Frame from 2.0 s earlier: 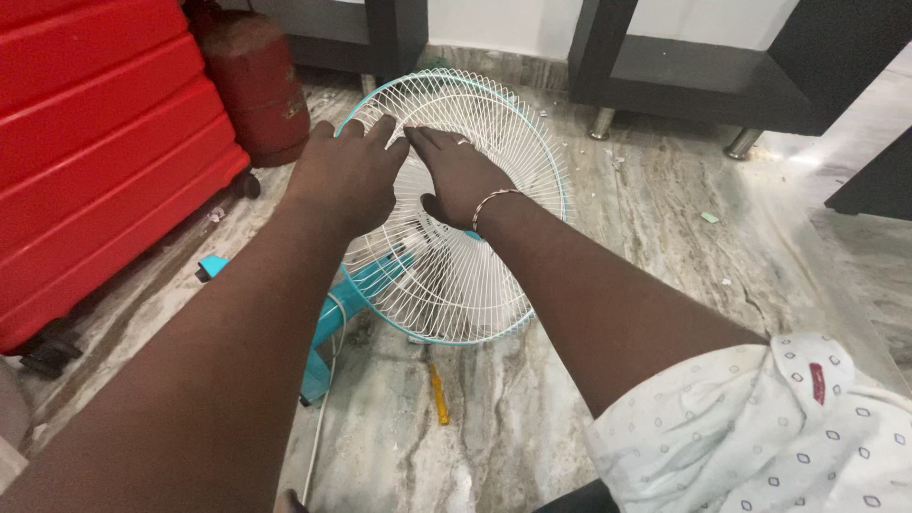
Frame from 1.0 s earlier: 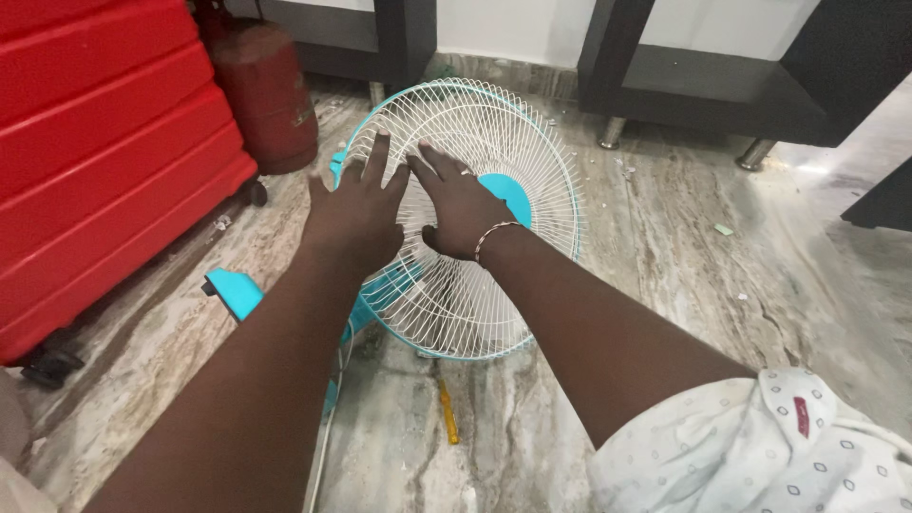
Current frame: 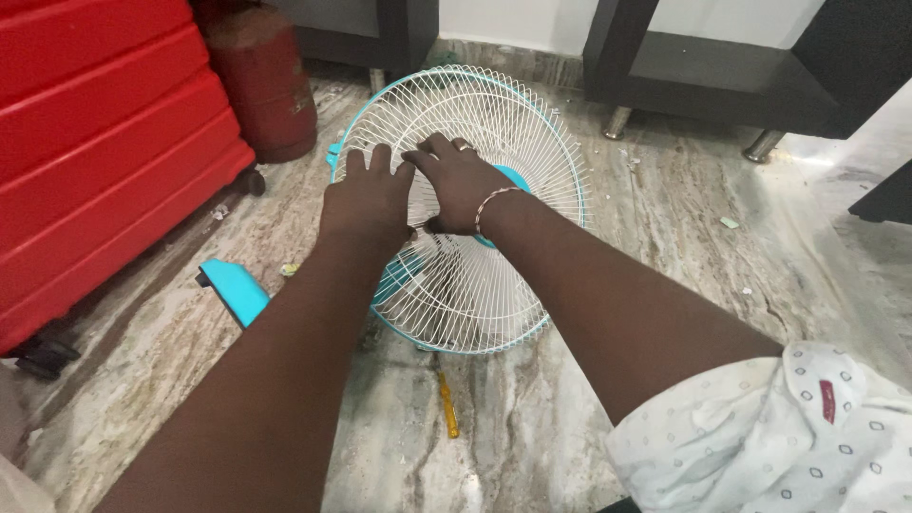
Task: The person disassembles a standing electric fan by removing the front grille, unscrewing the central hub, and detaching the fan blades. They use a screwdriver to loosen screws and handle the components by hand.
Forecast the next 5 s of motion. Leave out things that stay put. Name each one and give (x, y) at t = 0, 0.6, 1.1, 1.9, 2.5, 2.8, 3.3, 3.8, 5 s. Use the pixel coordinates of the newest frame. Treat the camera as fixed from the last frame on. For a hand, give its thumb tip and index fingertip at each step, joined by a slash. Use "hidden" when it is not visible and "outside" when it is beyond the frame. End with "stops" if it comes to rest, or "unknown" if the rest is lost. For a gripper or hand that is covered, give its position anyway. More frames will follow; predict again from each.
turquoise and white table fan: (445, 239) (436, 243) (430, 240) (422, 237) (416, 232) (427, 239) (410, 236) (420, 235) (435, 237)
yellow screwdriver: (447, 405) (447, 405) (447, 405) (447, 405) (447, 405) (447, 405) (447, 405) hidden (339, 175)
left hand: (408, 238)/(404, 170) (406, 286)/(399, 218) (420, 313)/(386, 246) (353, 244)/(341, 241) (358, 229)/(335, 240) (370, 237)/(340, 248) (456, 335)/(429, 351) (458, 390)/(441, 381) (341, 190)/(357, 195)
right hand: (431, 235)/(407, 152) (411, 281)/(406, 204) (441, 331)/(421, 247) (388, 232)/(387, 140) (393, 236)/(397, 151) (424, 247)/(427, 172) (422, 225)/(425, 178) (388, 248)/(383, 157) (389, 139)/(401, 85)

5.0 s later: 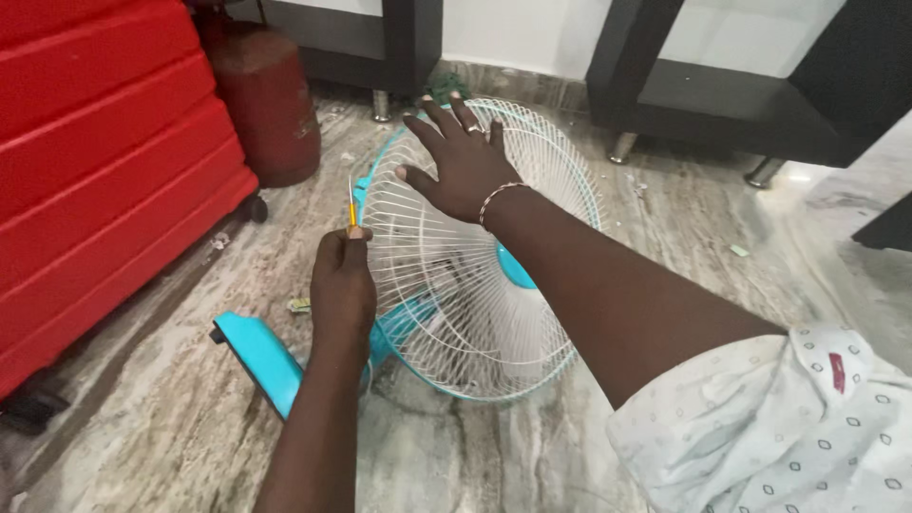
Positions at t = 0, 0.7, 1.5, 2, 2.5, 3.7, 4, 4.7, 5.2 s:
turquoise and white table fan: (449, 274) (447, 280) (437, 279) (446, 265) (423, 244) (457, 260) (455, 265) (459, 265) (460, 251)
yellow screwdriver: (352, 217) (348, 239) (315, 256) (353, 240) (306, 227) (385, 238) (386, 244) (414, 228) (413, 216)
left hand: (353, 230)/(368, 233) (346, 263)/(355, 261) (304, 286)/(316, 279) (352, 263)/(362, 268) (328, 241)/(326, 246) (394, 257)/(398, 272) (398, 256)/(393, 272) (395, 221)/(410, 229) (403, 191)/(425, 219)
right hand: (400, 175)/(411, 119) (379, 203)/(386, 169) (382, 178)/(420, 128) (396, 157)/(427, 112) (332, 173)/(339, 121) (403, 239)/(428, 180) (412, 250)/(429, 226) (409, 235)/(423, 237) (414, 228)/(418, 204)

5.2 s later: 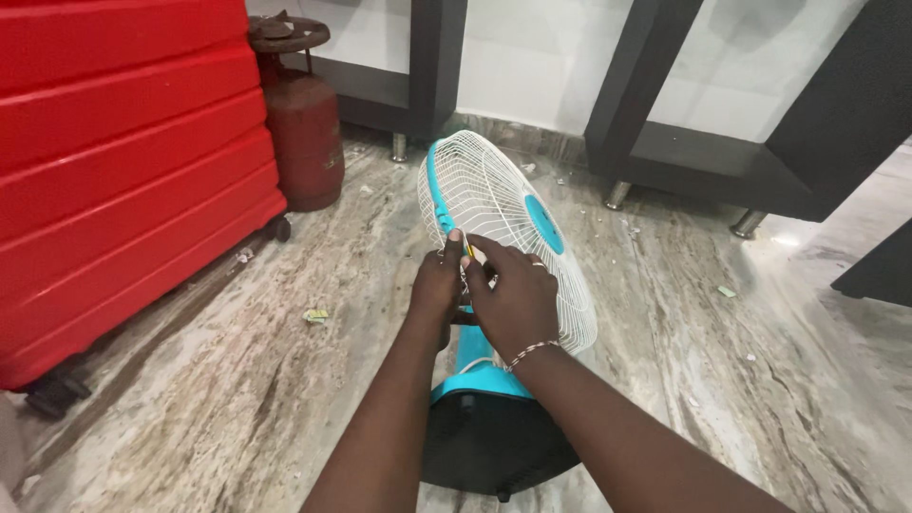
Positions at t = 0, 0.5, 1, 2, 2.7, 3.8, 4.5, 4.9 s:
turquoise and white table fan: (502, 285) (505, 274) (506, 265) (509, 274) (508, 280) stops
yellow screwdriver: (469, 251) (470, 233) hidden hidden (471, 243) (456, 259) (459, 268) (464, 270)
left hand: (452, 230)/(465, 256) (464, 229)/(428, 206) (473, 238)/(438, 197) (469, 246)/(444, 211) (451, 236)/(467, 244) (445, 235)/(439, 242) stops
right hand: (466, 262)/(469, 241) (466, 237)/(464, 224) (462, 220)/(458, 211) (463, 232)/(467, 239) (466, 248)/(482, 240) (458, 262)/(451, 271) (456, 278)/(470, 271) (457, 276)/(464, 263)

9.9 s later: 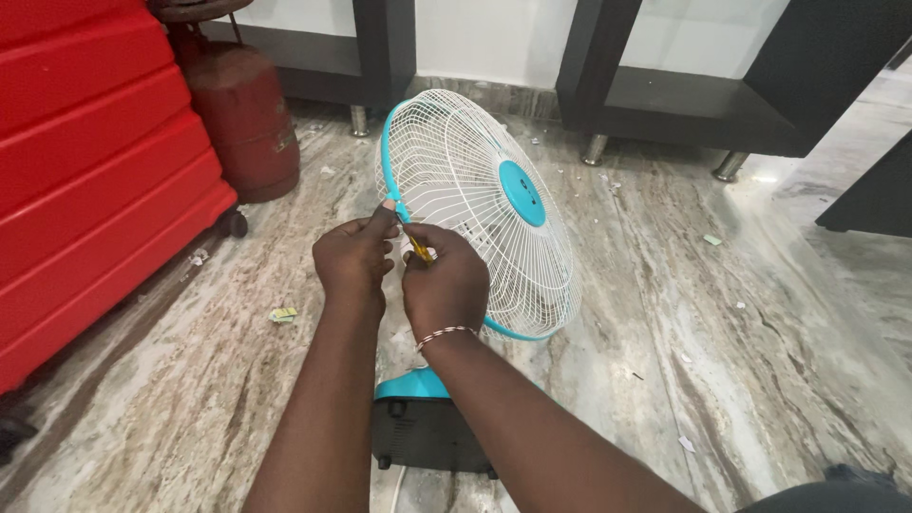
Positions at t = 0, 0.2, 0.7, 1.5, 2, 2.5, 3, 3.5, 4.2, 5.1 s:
yellow screwdriver: (419, 248) (413, 241) (418, 245) (417, 252) (408, 245) (403, 251) (398, 257) (394, 262) (403, 253) (409, 255)
right hand: (410, 254)/(411, 230) (411, 245)/(409, 226) (405, 254)/(416, 218) (406, 251)/(409, 257) (406, 248)/(408, 240) (405, 235)/(396, 241) (402, 244)/(412, 240) (371, 259)/(360, 268) (398, 264)/(382, 265) (409, 259)/(404, 267)

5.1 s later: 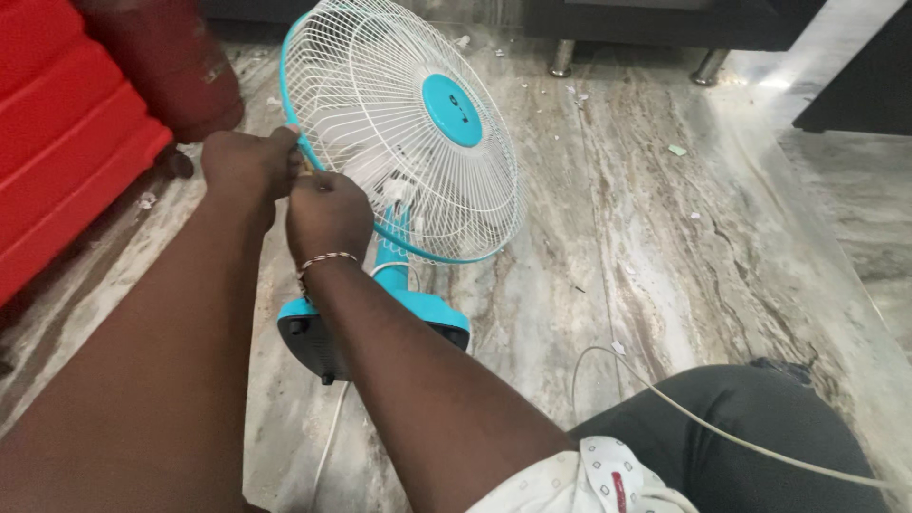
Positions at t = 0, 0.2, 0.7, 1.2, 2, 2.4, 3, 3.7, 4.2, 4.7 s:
right hand: (304, 172)/(309, 184) (307, 173)/(311, 172) (294, 164)/(309, 176) (300, 179)/(309, 175) (306, 170)/(304, 176) (303, 167)/(301, 173) (302, 173)/(294, 155) (288, 178)/(293, 154) (292, 170)/(291, 152) (298, 167)/(298, 161)

